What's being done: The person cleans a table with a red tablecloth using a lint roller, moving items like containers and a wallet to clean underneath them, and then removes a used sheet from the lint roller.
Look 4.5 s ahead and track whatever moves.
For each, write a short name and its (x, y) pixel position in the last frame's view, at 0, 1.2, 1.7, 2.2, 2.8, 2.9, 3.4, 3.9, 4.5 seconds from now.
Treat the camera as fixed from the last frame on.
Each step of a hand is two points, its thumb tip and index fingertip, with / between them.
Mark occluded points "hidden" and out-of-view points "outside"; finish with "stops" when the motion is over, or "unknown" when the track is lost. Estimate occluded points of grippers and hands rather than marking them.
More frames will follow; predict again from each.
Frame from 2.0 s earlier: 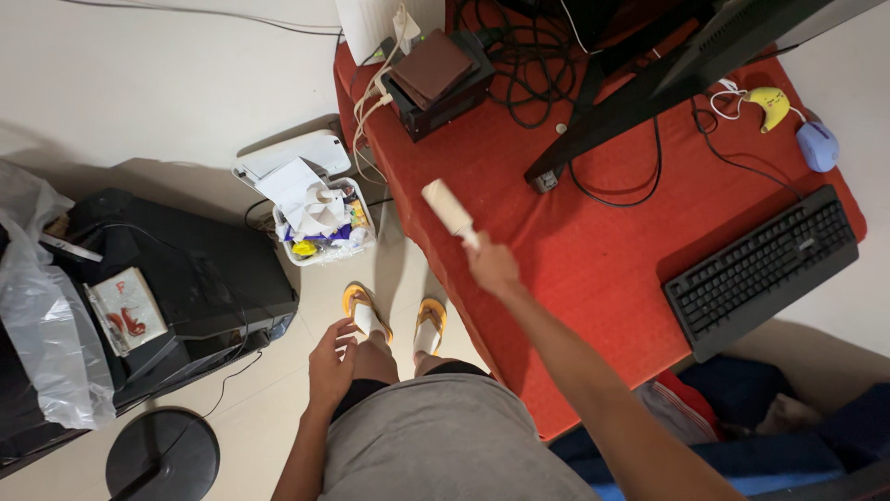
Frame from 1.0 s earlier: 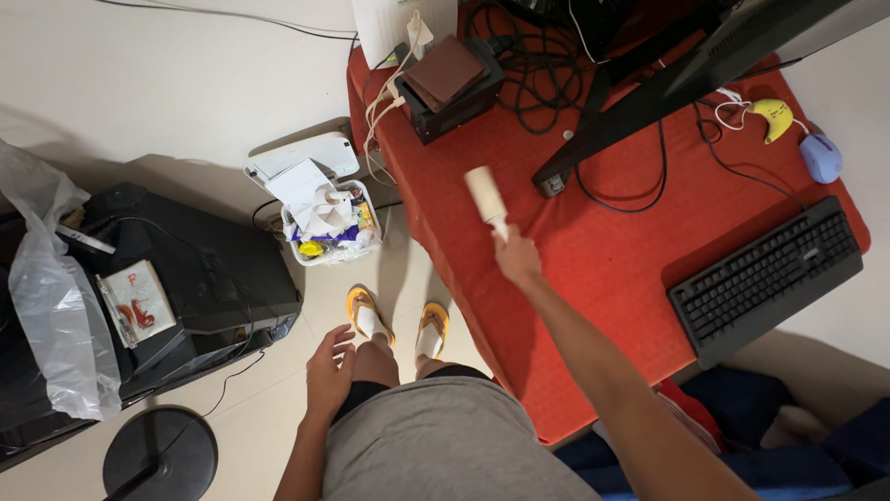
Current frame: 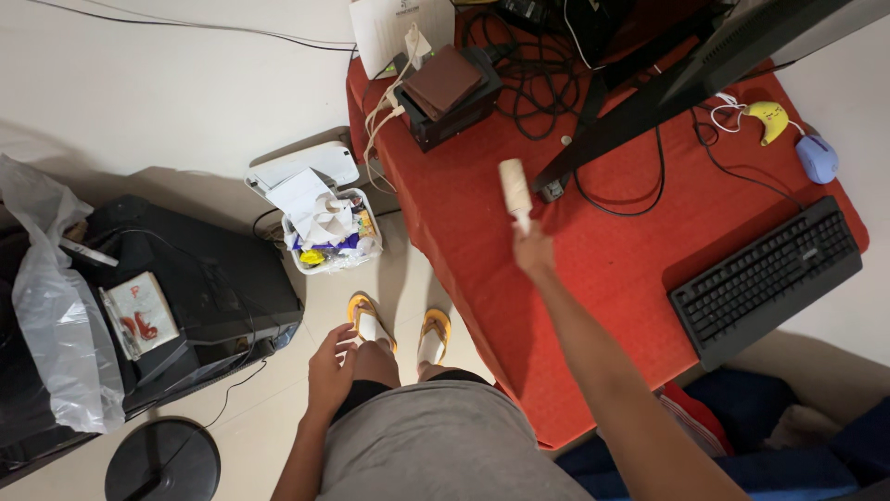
white lint roller: (516, 191) (502, 224) (499, 226) (515, 213) (493, 208) (492, 208) (480, 213) (451, 229) (454, 213)
right hand: (516, 222)/(530, 224) (510, 260)/(522, 259) (502, 263)/(512, 261) (521, 246)/(529, 245) (508, 243)/(511, 235) (503, 247)/(503, 241) (499, 246)/(501, 238) (478, 256)/(478, 248) (479, 243)/(482, 236)

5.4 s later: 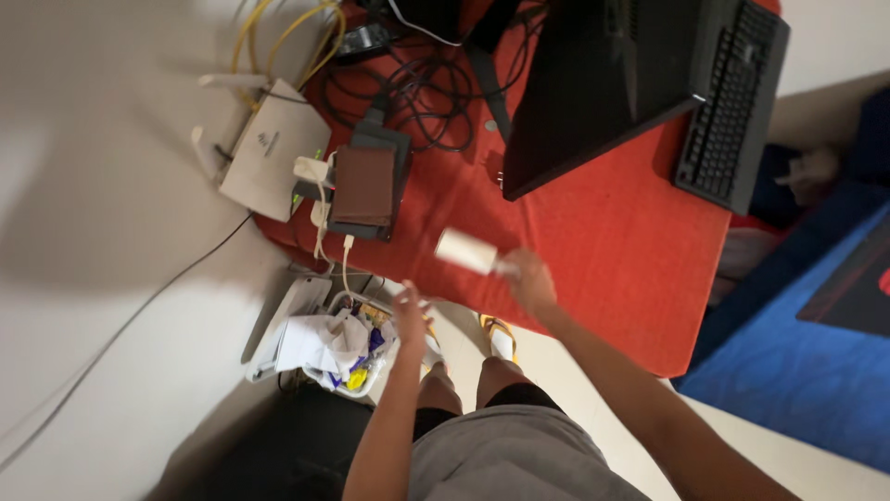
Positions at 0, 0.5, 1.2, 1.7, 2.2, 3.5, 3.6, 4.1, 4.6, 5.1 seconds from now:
white lint roller: (471, 253) (471, 219) (448, 155) (420, 242) (450, 177) (448, 183) (433, 215) (423, 240) (421, 256) (426, 233)
left hand: (408, 285)/(415, 293) (375, 270)/(374, 277) (375, 261)/(367, 269) (369, 257)/(364, 267) (367, 257)/(359, 267) (385, 269)/(386, 266) (383, 267)/(386, 263) (372, 261)/(387, 262) (363, 268)/(378, 267) (349, 266)/(359, 263)
right hand: (510, 275)/(502, 268) (501, 244)/(499, 235) (466, 186)/(471, 173) (454, 255)/(448, 244) (473, 197)/(478, 188) (473, 207)/(475, 197) (469, 234)/(468, 218) (461, 253)/(455, 240) (455, 263)/(449, 256) (460, 252)/(453, 242)

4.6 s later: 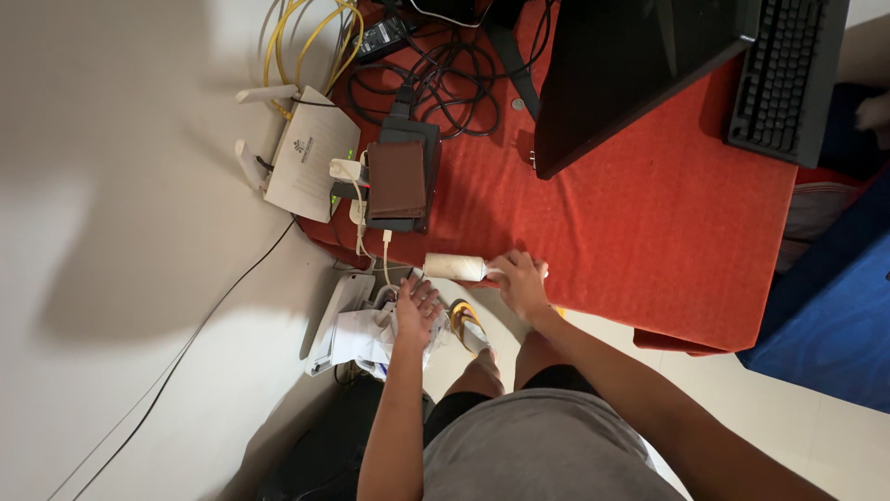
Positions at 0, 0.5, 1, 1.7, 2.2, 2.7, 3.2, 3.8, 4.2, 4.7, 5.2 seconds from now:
white lint roller: (460, 267) (464, 244) (454, 273) (461, 212) (454, 220) (477, 186) (475, 186) (471, 186) (470, 197) (484, 197) (550, 233)
small dark metal gadget: (533, 159) (533, 159) (533, 159) (533, 159) (533, 159) (533, 159) (533, 159) (533, 159) (533, 159) (533, 159) (520, 184)
left hand: (403, 281)/(418, 277) (389, 281)/(399, 274) (393, 280)/(400, 272) (404, 285)/(398, 278) (409, 292)/(397, 282) (411, 298)/(402, 291) (412, 296)/(404, 290) (412, 289)/(407, 283) (415, 283)/(406, 275) (421, 288)/(405, 277) (478, 215)/(467, 179)
right hand: (496, 273)/(490, 266) (501, 261)/(493, 252) (492, 275)/(483, 269) (491, 232)/(491, 224) (492, 237)/(490, 224) (503, 221)/(504, 207) (499, 216)/(501, 208) (498, 216)/(500, 204) (501, 225)/(502, 213) (512, 219)/(515, 209) (581, 252)/(587, 236)

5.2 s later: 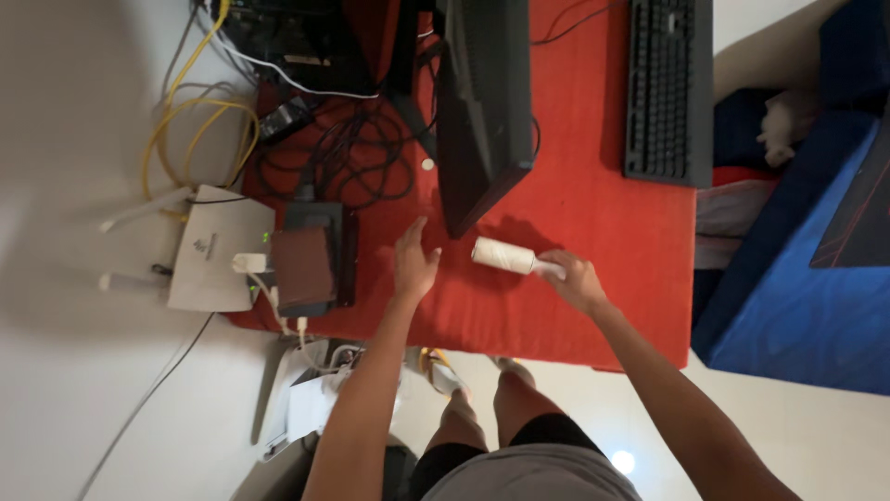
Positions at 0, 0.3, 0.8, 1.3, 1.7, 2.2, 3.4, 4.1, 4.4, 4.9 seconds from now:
white lint roller: (509, 257) (518, 281) (479, 211) (472, 198) (471, 221) (468, 189) (459, 193) (455, 209) (452, 246) (453, 262)
small dark metal gadget: (451, 236) (451, 247) (449, 267) (454, 268) (451, 272) (449, 284) stops
left hand: (438, 250)/(423, 217) (456, 225)/(454, 216) (453, 285)/(431, 270) (455, 283)/(436, 269) (452, 285)/(433, 273) (455, 299)/(437, 284) stops
right hand: (540, 272)/(543, 256) (558, 286)/(548, 271) (528, 212)/(531, 195) (519, 202)/(525, 182) (514, 212)/(518, 194) (503, 205)/(514, 191) (492, 199)/(505, 194) (485, 216)/(491, 203) (488, 247)/(490, 234) (492, 266)/(493, 251)

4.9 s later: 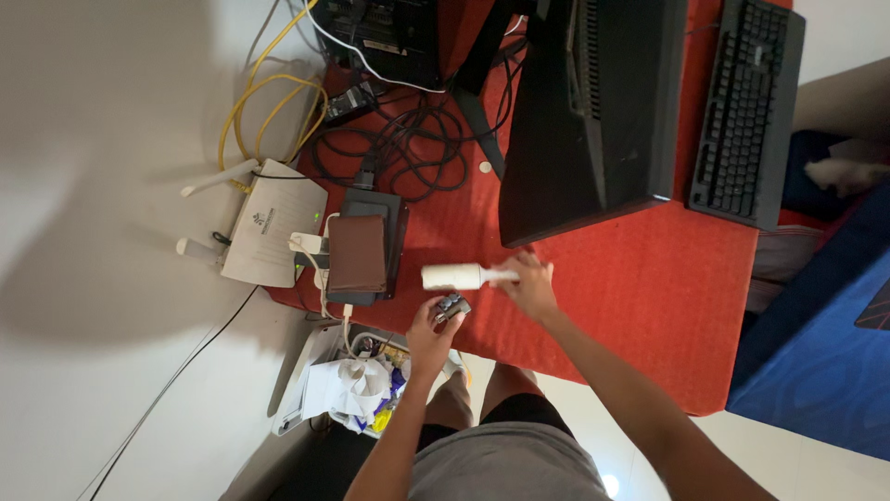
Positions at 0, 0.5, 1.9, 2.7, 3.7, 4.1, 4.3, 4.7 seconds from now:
white lint roller: (458, 277) (477, 262) (478, 325) (476, 290) (442, 328) (445, 332) (485, 261) (523, 307)
small dark metal gadget: (449, 309) (449, 308) (433, 310) (412, 325) (398, 339) (405, 337) (421, 321) (449, 290)
left hand: (460, 315)/(444, 297) (457, 316)/(443, 298) (436, 319)/(424, 304) (406, 322)/(394, 311) (404, 334)/(389, 320) (411, 332)/(399, 315) (419, 321)/(408, 302) (443, 291)/(426, 272)
right hand: (498, 284)/(499, 269) (517, 277)/(524, 260) (518, 332)/(514, 325) (519, 306)/(521, 287) (489, 327)/(481, 316) (485, 348)/(481, 338) (519, 292)/(525, 280) (563, 319)/(569, 306)

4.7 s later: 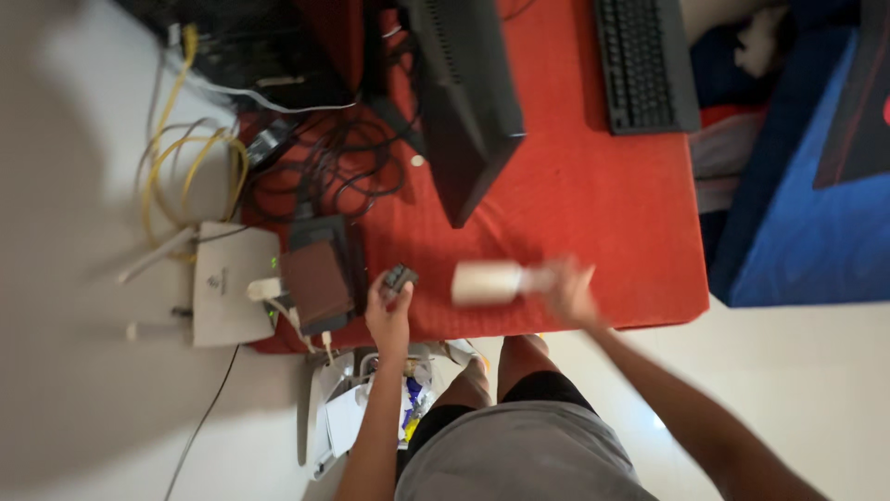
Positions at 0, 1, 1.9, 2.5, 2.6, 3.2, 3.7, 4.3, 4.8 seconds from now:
white lint roller: (494, 283) (510, 351) (565, 179) (560, 189) (559, 198) (556, 329) (544, 315) (538, 299) (546, 340)
small dark metal gadget: (398, 281) (420, 214) (446, 232) stops
left hand: (408, 286)/(389, 272) (410, 244)/(385, 215) (484, 365)/(469, 345) (500, 413)/(486, 399) (499, 416)/(485, 400) (507, 429)/(493, 413) (518, 459)/(504, 442) (523, 455)/(509, 439) (534, 403)/(522, 389)
right hand: (534, 285)/(536, 271) (555, 338)/(549, 322) (604, 204)/(602, 194) (588, 222)/(592, 212) (586, 228)/(588, 216) (597, 330)/(589, 320) (587, 308)/(581, 302) (574, 315)/(572, 306) (590, 340)/(587, 329)

